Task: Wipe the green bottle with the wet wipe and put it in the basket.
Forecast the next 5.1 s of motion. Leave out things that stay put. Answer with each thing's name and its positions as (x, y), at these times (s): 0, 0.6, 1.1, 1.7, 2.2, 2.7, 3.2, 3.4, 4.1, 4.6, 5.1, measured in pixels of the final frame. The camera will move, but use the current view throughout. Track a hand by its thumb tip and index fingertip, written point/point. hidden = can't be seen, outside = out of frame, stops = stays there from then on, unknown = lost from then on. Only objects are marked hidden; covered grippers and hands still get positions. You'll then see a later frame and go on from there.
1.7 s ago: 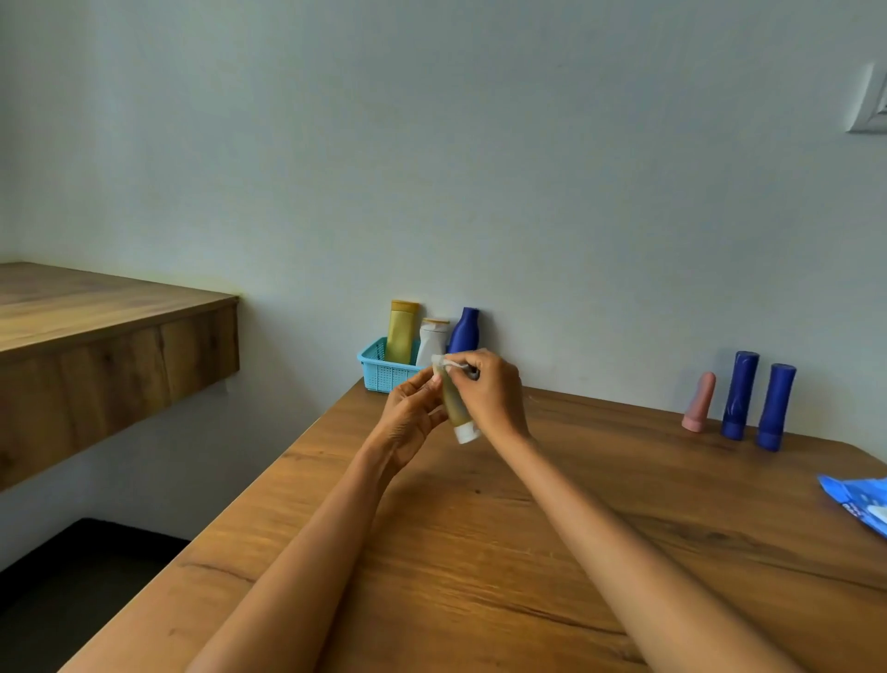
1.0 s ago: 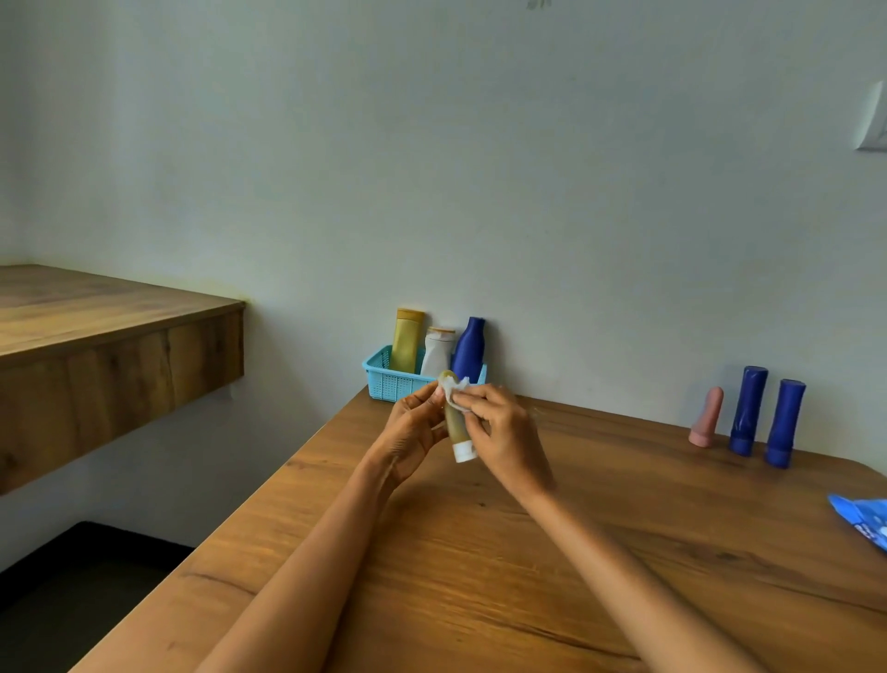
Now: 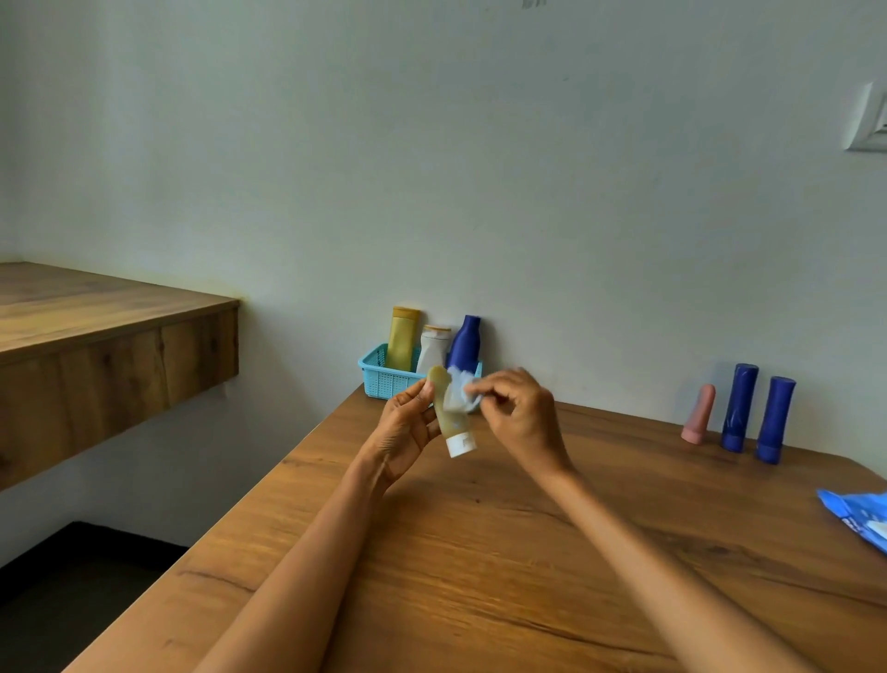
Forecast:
green bottle with white cap: (449, 412) (449, 407) (454, 404) (438, 397) (445, 402) (459, 411) (439, 398) (462, 413) (466, 409) (446, 401) (467, 411)
crumpled white wet wipe: (462, 391) (450, 378) (440, 357) (459, 425) (442, 371) (444, 377) (461, 424) (466, 356) (461, 372) (445, 400) (476, 390)
left hand: (434, 386)/(453, 380) (433, 380)/(448, 370) (437, 379)/(452, 371) (422, 375)/(434, 365) (432, 377)/(442, 364) (448, 387)/(455, 371) (428, 381)/(436, 369) (449, 389)/(461, 376) (456, 379)/(468, 371) (435, 378)/(445, 365) (453, 385)/(466, 369)
right hand: (479, 392)/(469, 381) (459, 399)/(449, 378) (462, 356)/(452, 343) (477, 415)/(466, 418) (455, 397)/(443, 372) (450, 374)/(459, 367) (477, 426)/(467, 413) (482, 364)/(474, 348) (481, 374)/(469, 357) (469, 406)/(454, 387) (482, 371)/(471, 361)

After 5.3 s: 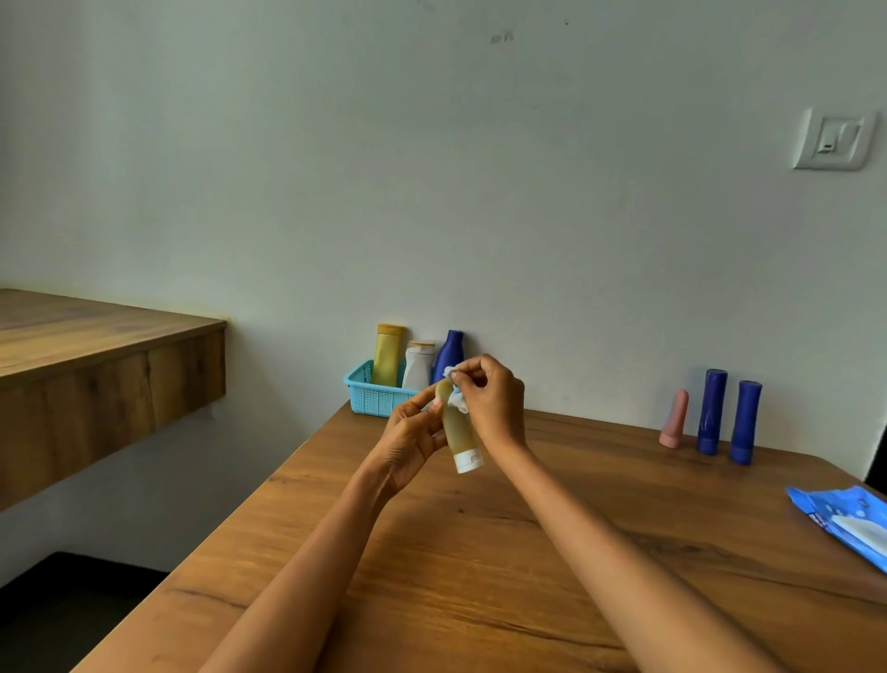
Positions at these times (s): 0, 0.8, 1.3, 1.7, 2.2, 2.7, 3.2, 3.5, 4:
green bottle with white cap: (457, 427) (444, 419) (443, 415) (430, 410) (425, 404) (424, 409) (437, 404) (433, 406) (431, 417)
crumpled white wet wipe: (455, 393) (438, 379) (438, 373) (438, 396) (439, 410) (437, 412) (453, 419) (454, 412) (422, 382)
left hand: (441, 399)/(455, 384) (428, 394)/(442, 379) (426, 390)/(438, 375) (414, 389)/(424, 373) (418, 390)/(422, 373) (418, 393)/(420, 385) (416, 389)/(426, 387) (411, 391)/(431, 376) (418, 392)/(429, 382)
right hand: (453, 367)/(459, 366) (437, 375)/(437, 368) (444, 367)/(444, 366) (443, 394)/(445, 390) (438, 406)/(441, 400) (426, 427)/(433, 387) (461, 402)/(448, 405) (461, 405)/(450, 402) (425, 390)/(426, 378)

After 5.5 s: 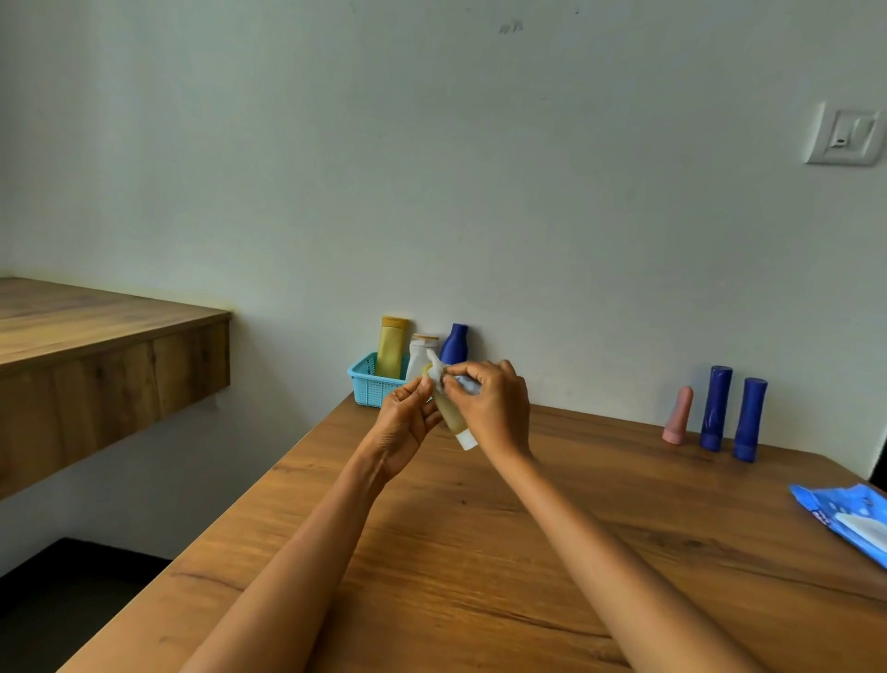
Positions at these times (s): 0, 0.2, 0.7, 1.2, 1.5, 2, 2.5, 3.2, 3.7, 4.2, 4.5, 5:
green bottle with white cap: (449, 411) (448, 408) (447, 404) (436, 403) (453, 410) (428, 399) (420, 403) (413, 399) (433, 416) (438, 420) (431, 422) (427, 427)
crumpled white wet wipe: (437, 369) (441, 366) (444, 363) (430, 370) (431, 365) (452, 399) (426, 390) (411, 366) (457, 370) (428, 381) (433, 412) (419, 396)
left hand: (431, 382)/(446, 375) (429, 386)/(444, 374) (436, 385)/(443, 373) (429, 382)/(438, 368) (436, 385)/(448, 377) (406, 377)/(419, 365) (406, 376)/(416, 364) (404, 372)/(416, 366) (420, 383)/(424, 385) (425, 386)/(428, 392) (420, 383)/(422, 392) (421, 391)/(416, 399)
right hand: (444, 377)/(450, 369) (450, 368)/(453, 368) (446, 373)/(452, 366) (432, 370)/(435, 364) (439, 355)/(435, 350) (463, 403)/(454, 392) (432, 402)/(427, 384) (414, 380)/(407, 367) (450, 376)/(457, 355) (426, 393)/(427, 386) (425, 415)/(425, 399) (415, 415)/(414, 401)

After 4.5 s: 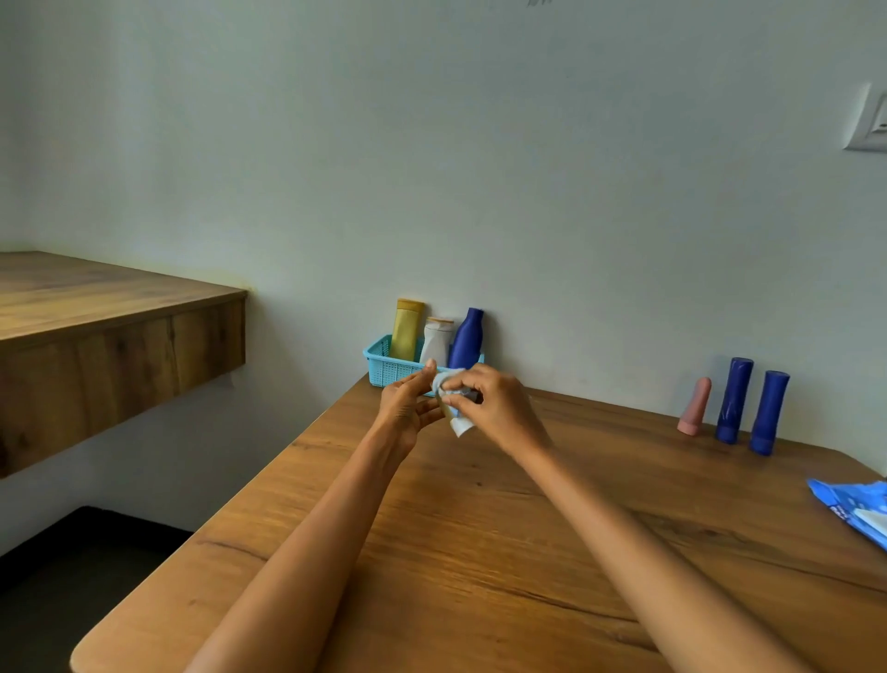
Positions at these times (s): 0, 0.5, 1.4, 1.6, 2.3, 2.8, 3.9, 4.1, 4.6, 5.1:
green bottle with white cap: (449, 404) (444, 409) (449, 387) (460, 388) (454, 387) (451, 393) (454, 400) (440, 395) (462, 389) (462, 389)
crumpled white wet wipe: (452, 394) (438, 377) (466, 377) (490, 389) (493, 392) (463, 386) (452, 370) (465, 409) (478, 374) (472, 421)
left hand: (439, 365)/(440, 374) (439, 374)/(433, 381) (435, 363)/(443, 347) (442, 363)/(451, 346) (434, 361)/(445, 347) (442, 365)/(452, 354) (440, 363)/(447, 358) (430, 362)/(434, 363) (442, 364)/(452, 350) (445, 364)/(454, 351)
right hand: (444, 397)/(444, 381) (434, 396)/(433, 383) (460, 380)/(466, 377) (489, 366)/(486, 378) (494, 384)/(496, 398) (456, 375)/(455, 359) (445, 372)/(453, 361) (457, 415)/(461, 407) (470, 370)/(464, 377) (480, 393)/(469, 399)

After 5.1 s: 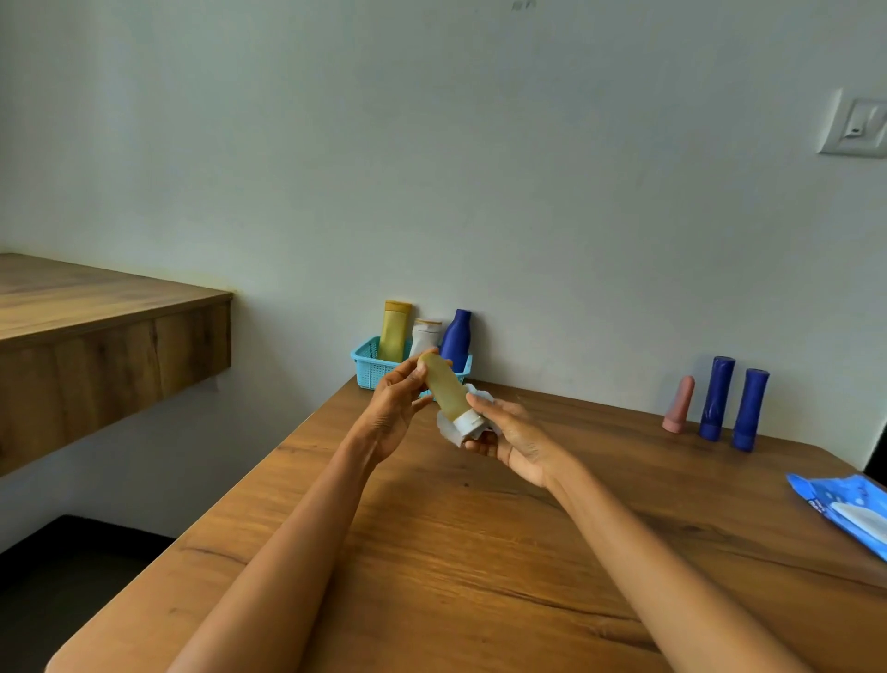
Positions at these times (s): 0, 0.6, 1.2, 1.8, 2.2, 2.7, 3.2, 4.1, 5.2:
green bottle with white cap: (449, 390) (440, 396) (450, 396) (454, 408) (461, 416) (457, 404) (454, 405) (455, 393) (456, 396)
crumpled white wet wipe: (459, 422) (466, 412) (454, 378) (441, 379) (456, 379) (456, 356) (451, 370) (461, 370) (495, 393)
left hand: (431, 366)/(440, 353) (437, 372)/(430, 375) (440, 369)/(447, 362) (441, 378)/(454, 368) (458, 388)/(463, 371) (473, 395)/(464, 360) (461, 382)/(458, 360) (440, 377)/(448, 358) (453, 379)/(450, 359)
right hand: (466, 394)/(456, 401) (454, 419)/(468, 410) (452, 375)/(452, 378) (447, 370)/(447, 358) (449, 366)/(451, 362) (456, 349)/(456, 348) (455, 366)/(450, 356) (464, 366)/(451, 358) (504, 386)/(494, 378)

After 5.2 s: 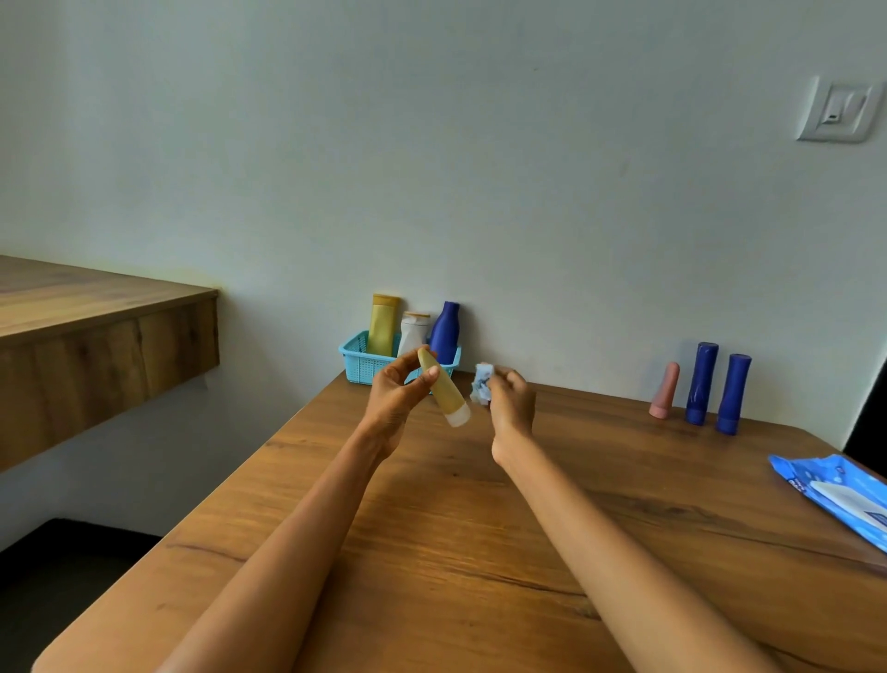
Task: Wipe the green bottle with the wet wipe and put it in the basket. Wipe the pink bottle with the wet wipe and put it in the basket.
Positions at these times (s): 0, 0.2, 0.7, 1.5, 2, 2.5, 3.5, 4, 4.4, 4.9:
green bottle with white cap: (443, 387) (444, 389) (434, 385) (429, 357) (406, 288) (380, 328) (382, 336) stops
crumpled white wet wipe: (482, 383) (445, 360) (484, 427) (486, 454) stops
left hand: (440, 371)/(437, 351) (443, 372)/(443, 353) (424, 368)/(422, 350) (417, 338)/(425, 324) (396, 269)/(399, 263) (369, 292)/(366, 314) (398, 295)/(402, 292) (620, 371)/(611, 352) (669, 377)/(650, 368) (658, 385)/(640, 367)
right hand: (492, 377)/(482, 369) (455, 369)/(442, 354) (480, 418)/(470, 410) (450, 354)/(437, 370) (411, 299)/(413, 300) (379, 339)/(388, 338) (435, 315)/(440, 327) (674, 369)/(675, 364) (669, 393)/(685, 389) (657, 383)/(654, 379)

